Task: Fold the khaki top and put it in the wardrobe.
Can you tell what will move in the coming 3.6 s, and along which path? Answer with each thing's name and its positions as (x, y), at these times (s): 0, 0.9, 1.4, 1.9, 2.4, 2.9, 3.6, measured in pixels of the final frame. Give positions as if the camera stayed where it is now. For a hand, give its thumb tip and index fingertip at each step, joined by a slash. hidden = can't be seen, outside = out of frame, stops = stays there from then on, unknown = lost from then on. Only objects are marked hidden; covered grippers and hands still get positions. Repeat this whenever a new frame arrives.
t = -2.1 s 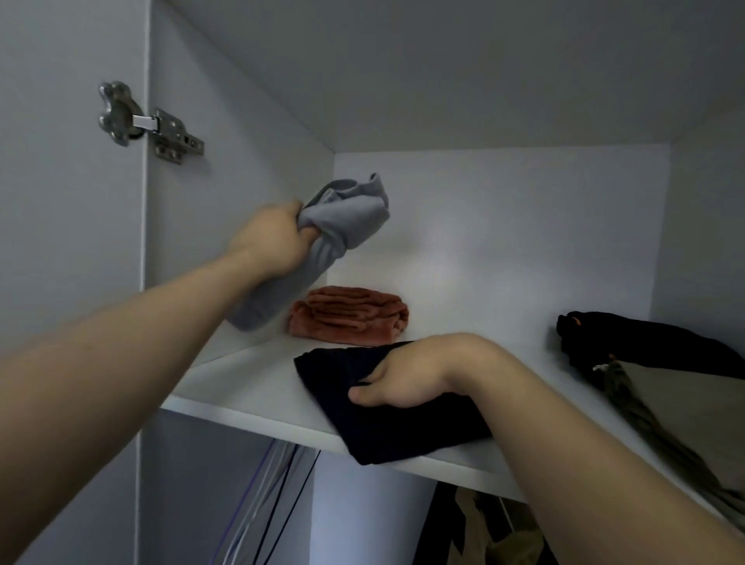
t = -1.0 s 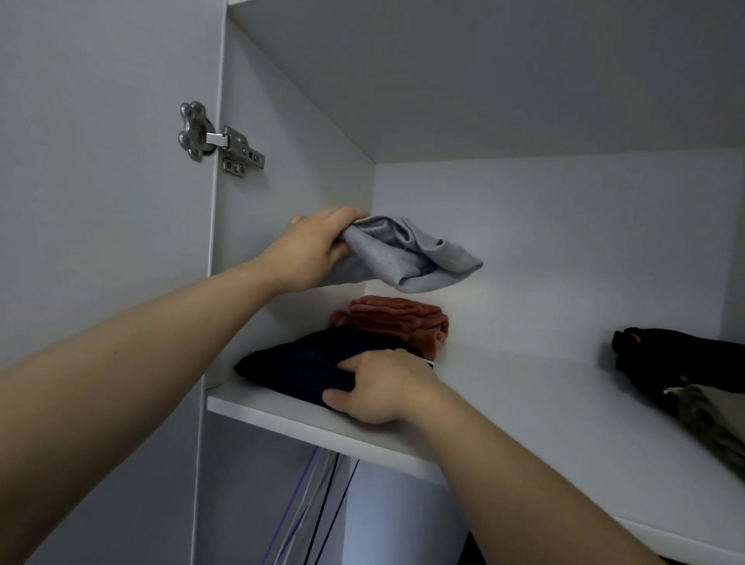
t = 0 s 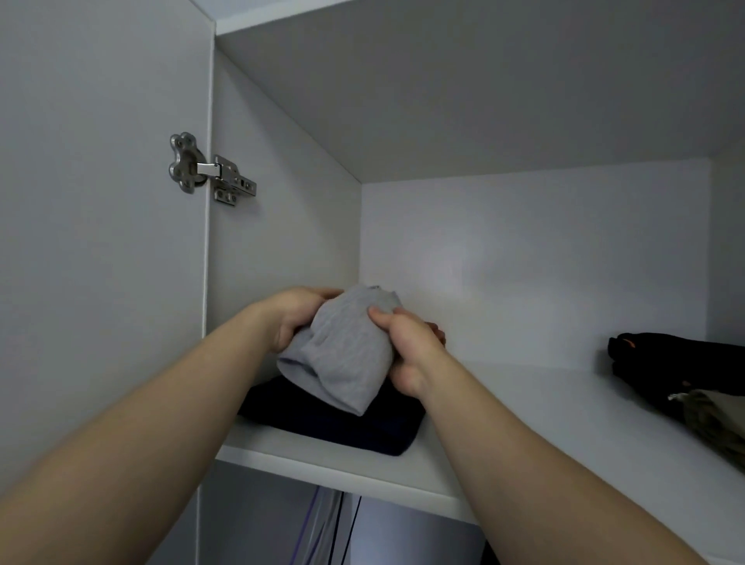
light grey folded garment: (346, 346) (359, 371) (350, 393) (371, 396) (348, 374) stops
folded khaki top: (716, 422) (716, 422) (716, 422) (716, 422) (716, 422) outside (599, 448)
left hand: (348, 302)/(360, 310) (314, 305)/(336, 298) (326, 338)/(331, 337) (376, 331)/(379, 326) (720, 377)/(742, 369) (716, 441)/(671, 429) (546, 406)/(531, 401)
right hand: (362, 310)/(371, 306) (415, 352)/(411, 331) (414, 333)/(414, 319) (449, 355)/(451, 358) outside outside (594, 424)/(588, 414)

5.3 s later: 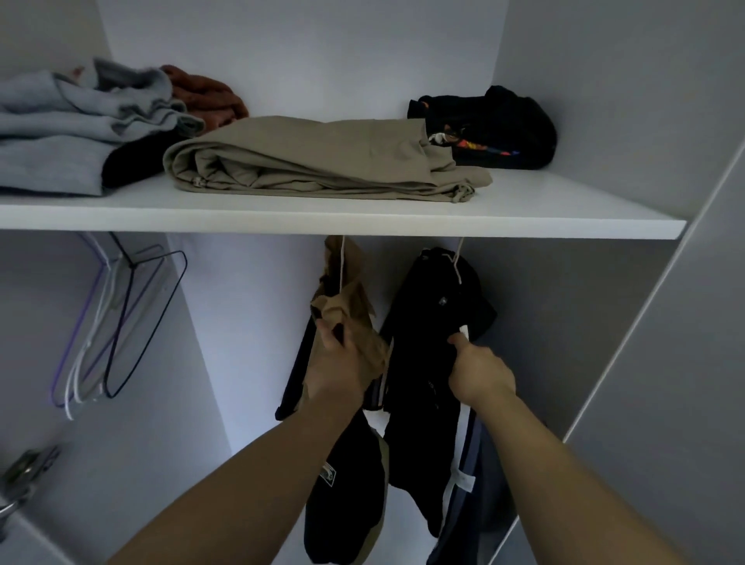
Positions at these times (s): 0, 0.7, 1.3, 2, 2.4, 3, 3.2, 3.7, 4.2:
tan and black jacket: (343, 390) (316, 394) stops
black jacket with white stripe: (436, 390) (435, 403) (472, 420) stops
white left-hinged wardrobe door: (17, 548) (17, 548) (17, 548) (17, 548) outside hidden outside hidden hidden
white right-hinged wardrobe door: (663, 419) (663, 419) (663, 419) (663, 419) (663, 419) (663, 419) (663, 419) (663, 419) outside
left hand: (352, 370)/(339, 320) (317, 376)/(308, 318) (380, 320)/(375, 303) unknown
right hand: (462, 372)/(453, 334) (444, 338)/(445, 317) (444, 291)/(435, 287) outside unknown

